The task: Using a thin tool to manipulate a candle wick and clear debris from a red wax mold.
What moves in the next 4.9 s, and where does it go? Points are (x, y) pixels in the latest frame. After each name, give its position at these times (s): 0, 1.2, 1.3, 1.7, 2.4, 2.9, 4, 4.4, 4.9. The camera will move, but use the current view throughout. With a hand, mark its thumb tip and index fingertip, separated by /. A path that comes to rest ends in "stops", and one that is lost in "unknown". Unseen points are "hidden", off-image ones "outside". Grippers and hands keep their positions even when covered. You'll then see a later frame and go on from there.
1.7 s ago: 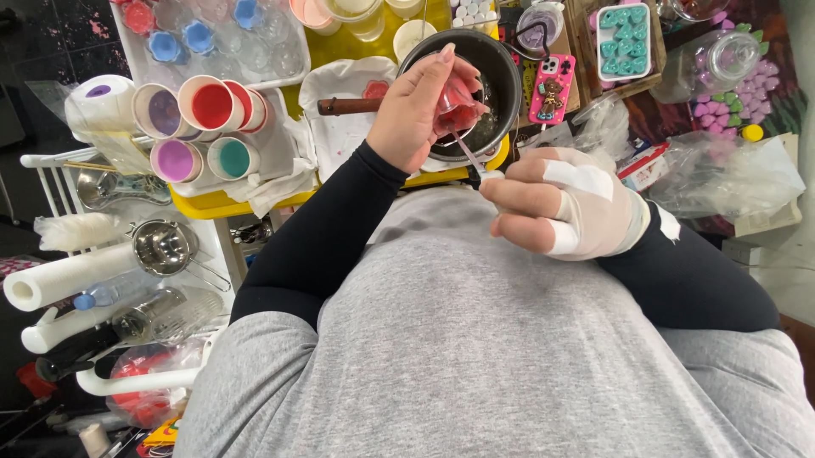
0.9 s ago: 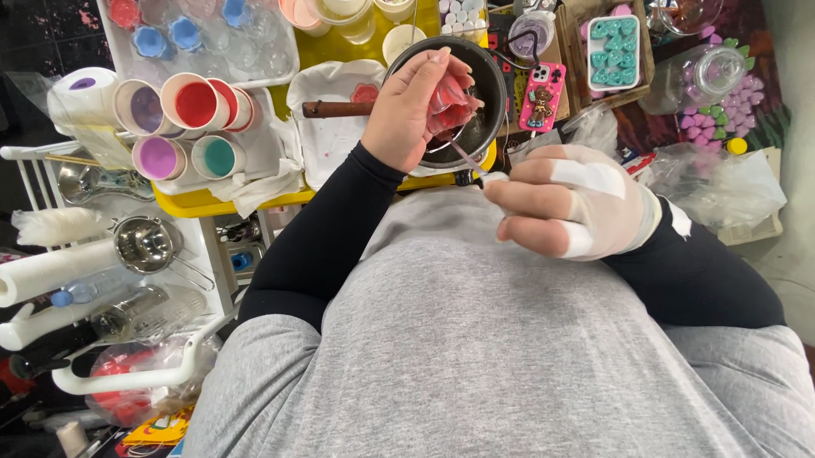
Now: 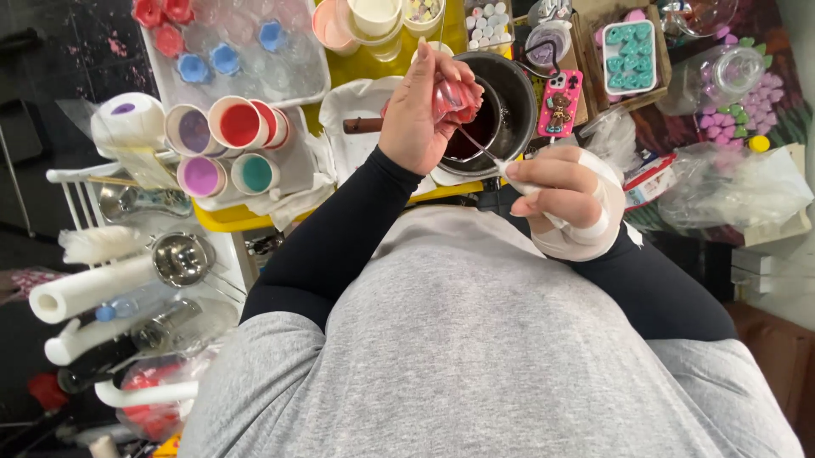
small clear cup with red wax: (455, 100) (423, 87) (420, 90) (420, 98) (414, 110) (416, 109) (407, 108) (409, 110) (436, 104)
thin metal tool with white-wrapped handle: (500, 164) (452, 161) (463, 171) (463, 170) (467, 152) (456, 149) (446, 157) (448, 159) (501, 163)
left hand: (416, 49)/(447, 79) (373, 40)/(409, 70) (371, 42)/(407, 71) (371, 46)/(407, 79) (366, 55)/(403, 86) (366, 55)/(404, 84) (359, 53)/(395, 82) (362, 56)/(399, 85) (404, 79)/(419, 61)
right hand: (498, 200)/(538, 193) (449, 207)/(469, 205) (466, 216)/(489, 213) (468, 211)/(494, 211) (476, 190)/(507, 184) (469, 182)/(497, 179) (459, 194)/(486, 187) (456, 196)/(483, 189) (523, 204)/(561, 197)

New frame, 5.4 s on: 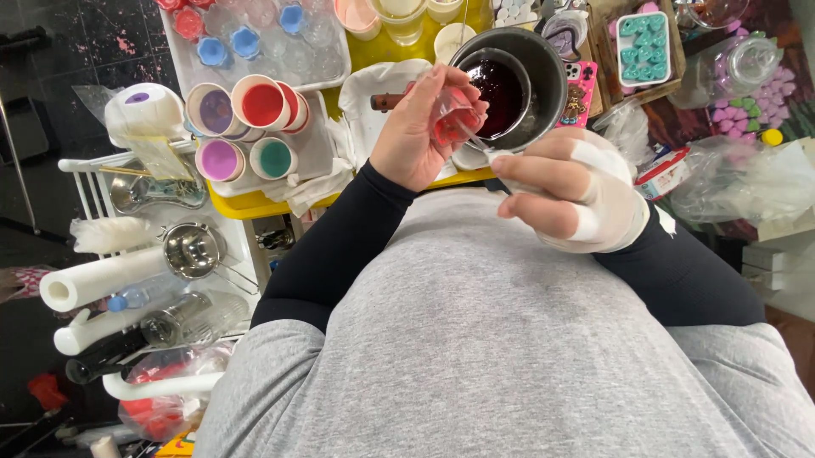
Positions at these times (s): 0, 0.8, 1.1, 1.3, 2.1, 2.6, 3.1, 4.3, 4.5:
small clear cup with red wax: (455, 116) (465, 111) (467, 110) (468, 105) (462, 75) (413, 104) (407, 109) (405, 116) (402, 117)
thin metal tool with white-wrapped handle: (490, 154) (502, 146) (504, 139) (500, 157) (525, 136) (502, 123) (545, 111) (531, 106) (534, 104)
left hand: (431, 68)/(460, 81) (445, 62)/(470, 86) (448, 62)/(471, 84) (453, 55)/(471, 80) (439, 28)/(463, 47) (359, 60)/(408, 73) (356, 67)/(403, 83) (359, 79)/(394, 90) (356, 79)/(391, 89)
right hand: (490, 207)/(514, 200) (505, 193)/(532, 187) (508, 180)/(540, 172) (500, 203)/(524, 193) (536, 163)/(552, 161) (509, 141)/(516, 137) (572, 123)/(595, 110) (560, 104)/(584, 91) (563, 104)/(585, 95)

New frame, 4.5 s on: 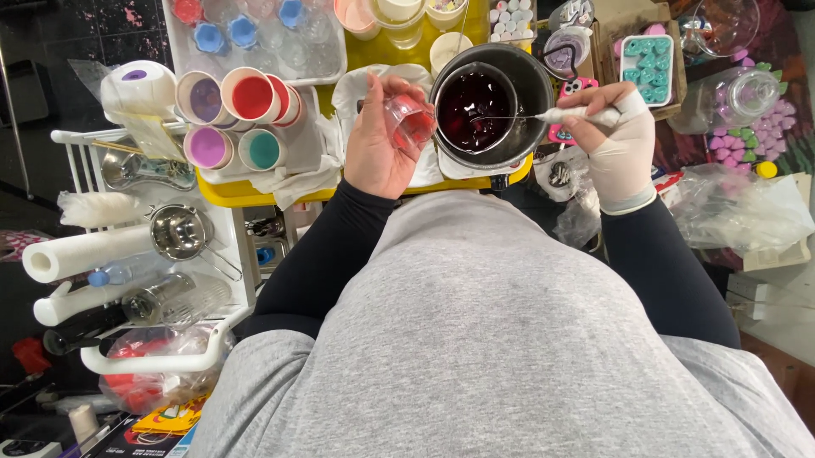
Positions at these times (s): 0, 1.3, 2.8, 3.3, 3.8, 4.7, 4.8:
small clear cup with red wax: (409, 120) (429, 118) (474, 92) (470, 89) (477, 97) (433, 95) (418, 98)
thin metal tool with white-wrapped handle: (540, 116) (574, 117) (531, 123) (513, 144) (512, 141) (556, 116) (558, 120)
left hand: (366, 78)/(399, 91) (394, 77)/(423, 86) (476, 69)/(476, 63) (470, 63)/(470, 60) (492, 77)/(476, 69) (387, 45)/(425, 67) (371, 49)/(409, 68)
right hand: (568, 118)/(591, 111) (616, 105)/(630, 108) (535, 134)/(561, 124) (508, 162)/(533, 151) (508, 162)/(533, 153) (586, 124)/(610, 122) (594, 129)/(620, 115)

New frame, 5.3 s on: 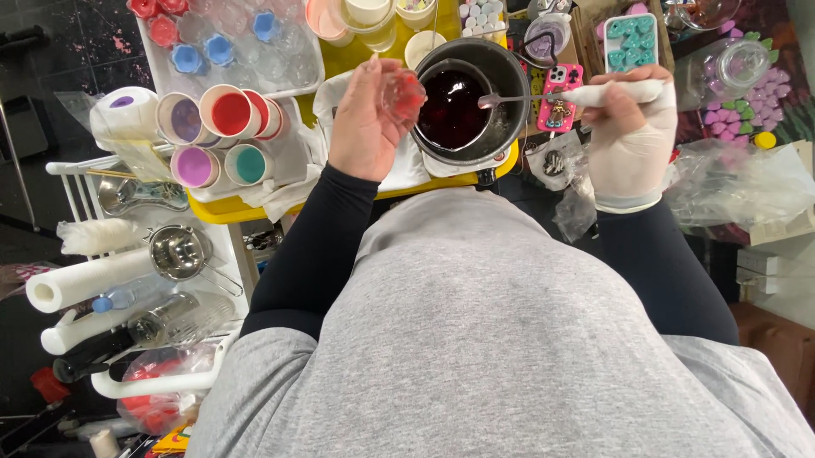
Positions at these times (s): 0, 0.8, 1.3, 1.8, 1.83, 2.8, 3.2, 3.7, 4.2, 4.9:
small clear cup with red wax: (401, 95) (461, 94) (454, 84) (451, 69) (451, 70) (436, 89) (440, 91) (436, 92) (439, 94) (437, 100)
thin metal tool with white-wrapped handle: (560, 95) (516, 142) (518, 150) (532, 148) (534, 146) (501, 159) (501, 155) (509, 165) (506, 159) (497, 138)
left hand: (368, 64)/(392, 67) (419, 42)/(455, 53) (410, 36)/(438, 50) (404, 26)/(435, 42) (406, 28)/(436, 44) (385, 50)/(417, 64) (387, 49)/(420, 64) (381, 48)/(417, 65) (385, 51)/(417, 67) (379, 59)/(420, 67)
right hand: (617, 89)/(634, 82) (526, 198)/(559, 173) (550, 208)/(576, 177) (575, 204)/(611, 175) (573, 203)/(610, 174) (522, 212)/(556, 190) (522, 205)/(557, 186) (540, 216)/(574, 192) (530, 220)/(562, 193) (533, 169)/(567, 156)

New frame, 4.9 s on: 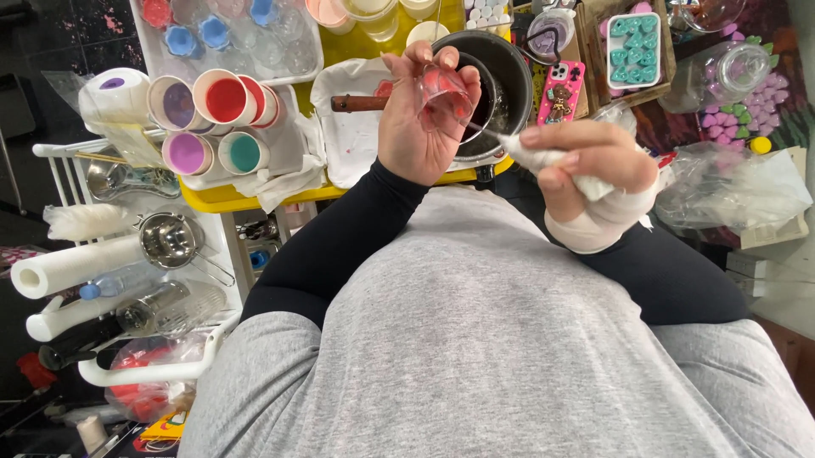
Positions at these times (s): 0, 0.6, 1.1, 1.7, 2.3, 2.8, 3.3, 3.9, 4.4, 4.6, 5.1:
small clear cup with red wax: (443, 98) (444, 100) (447, 97) (452, 102) (440, 97) (431, 114) (444, 117) (442, 114) (447, 117) (452, 116) (453, 93)
thin metal tool with white-wrapped handle: (506, 140) (513, 162) (508, 130) (500, 136) (552, 155) (482, 154) (474, 148) (474, 179) (474, 189) (476, 169) (488, 171)
left hand: (386, 54)/(428, 63) (389, 57)/(429, 67) (389, 55)/(430, 65) (396, 60)/(436, 73) (412, 72)/(423, 59) (407, 66)/(429, 68) (427, 75)/(443, 74) (419, 70)/(438, 77) (427, 72)/(444, 83) (431, 70)/(448, 82) (433, 49)/(449, 60)
right hand: (540, 172)/(576, 161) (549, 195)/(589, 189) (536, 161)/(567, 158) (518, 173)/(550, 163) (607, 210)/(655, 181) (492, 208)/(522, 187) (481, 190)/(507, 178) (480, 235)/(499, 223) (490, 239)/(496, 245) (475, 225)/(498, 219) (489, 222)/(515, 212)

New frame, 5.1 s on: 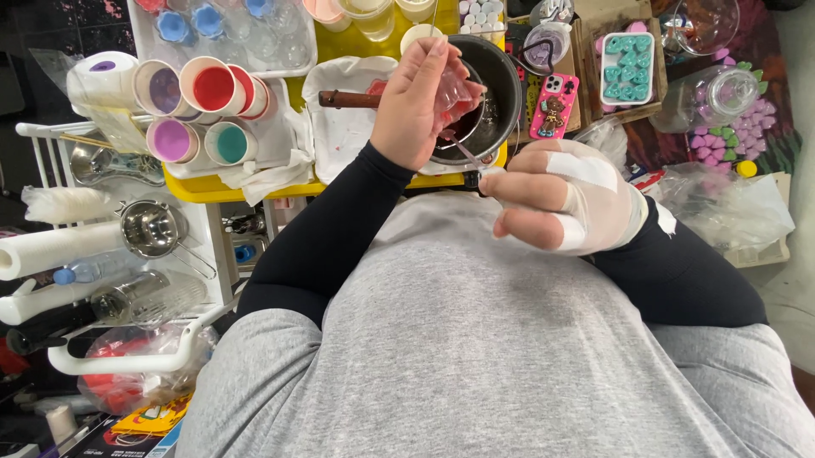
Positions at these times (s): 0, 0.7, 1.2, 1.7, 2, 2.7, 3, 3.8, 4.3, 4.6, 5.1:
small clear cup with red wax: (453, 93) (437, 97) (442, 95) (436, 94) (434, 95) (441, 97) (438, 98) (435, 99) (441, 98) (463, 89) (467, 102)
thin metal tool with white-wrapped handle: (485, 170) (475, 148) (487, 138) (488, 136) (498, 161) (496, 147) (509, 145) (505, 153) (513, 156) (560, 135) (505, 136)
left hand: (436, 47)/(451, 59) (374, 42)/(420, 43) (370, 44)/(425, 57) (365, 42)/(420, 57) (365, 43)/(416, 56) (377, 42)/(426, 61) (378, 43)/(425, 61) (372, 43)/(420, 63) (384, 39)/(430, 61) (442, 58)/(443, 42) (449, 48)/(475, 60)
right hand: (484, 222)/(510, 212) (470, 196)/(505, 191) (486, 188)/(520, 171) (492, 184)/(531, 170) (510, 210)/(543, 193) (505, 193)/(539, 182) (515, 193)/(556, 180) (515, 189)/(551, 178) (526, 187)/(564, 182) (594, 179)/(633, 165) (496, 190)/(531, 179)

